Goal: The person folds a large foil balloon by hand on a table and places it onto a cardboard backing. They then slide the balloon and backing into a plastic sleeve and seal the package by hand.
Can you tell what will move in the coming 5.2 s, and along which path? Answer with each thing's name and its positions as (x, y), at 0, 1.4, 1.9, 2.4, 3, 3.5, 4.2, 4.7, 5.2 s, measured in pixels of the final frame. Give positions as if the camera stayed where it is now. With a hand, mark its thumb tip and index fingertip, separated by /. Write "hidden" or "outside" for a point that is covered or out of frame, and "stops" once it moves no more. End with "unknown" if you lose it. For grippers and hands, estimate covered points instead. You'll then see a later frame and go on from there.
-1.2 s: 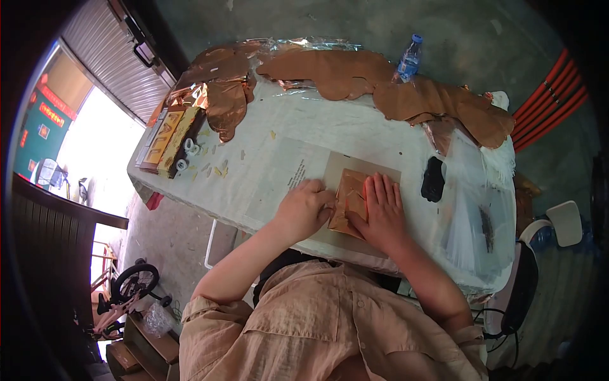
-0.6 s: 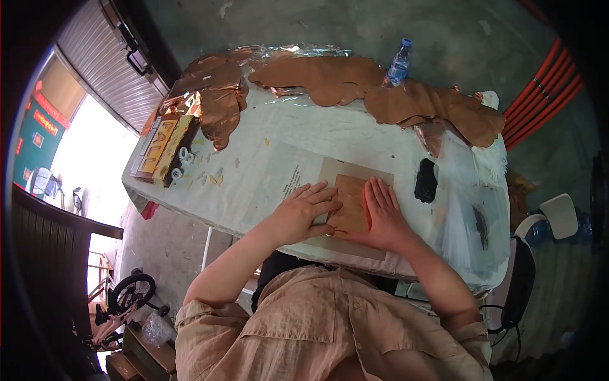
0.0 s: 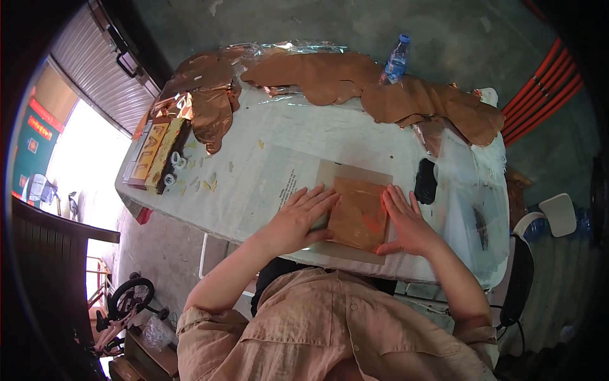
folded copper foil balloon: (359, 213) (321, 207) (329, 206) (329, 205) (325, 201) (333, 195) (328, 190) stops
cardboard backing sheet: (350, 209) (317, 203) (326, 202) (325, 200) (317, 196) (331, 191) (328, 187) (328, 185) (334, 186)
clear plastic sleeve with printed warning: (296, 193) (315, 202) (326, 202) (325, 200) (317, 196) (331, 191) (328, 187) (328, 185) (334, 186)
left hand: (330, 234)/(337, 198) (331, 232)/(336, 193) (328, 230)/(332, 194) (330, 231)/(336, 195) (334, 241)/(335, 201) (311, 229)/(328, 206) (330, 256)/(340, 235) (331, 254)/(339, 236) (354, 212)/(360, 202)
right hand: (377, 256)/(388, 190) (337, 247)/(354, 186) (356, 234)/(362, 194) (348, 240)/(364, 191) (341, 237)/(361, 192) (379, 213)/(380, 195) (351, 226)/(354, 225) (355, 226)/(356, 221) (392, 231)/(390, 221)

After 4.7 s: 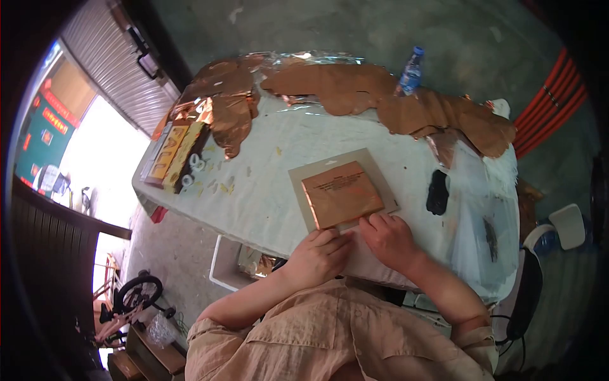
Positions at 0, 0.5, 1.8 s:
left hand: (342, 260)/(352, 242) (367, 220)/(373, 210) (364, 217)/(370, 211)
right hand: (368, 234)/(369, 228) (403, 240)/(402, 230) (406, 229)/(411, 233)

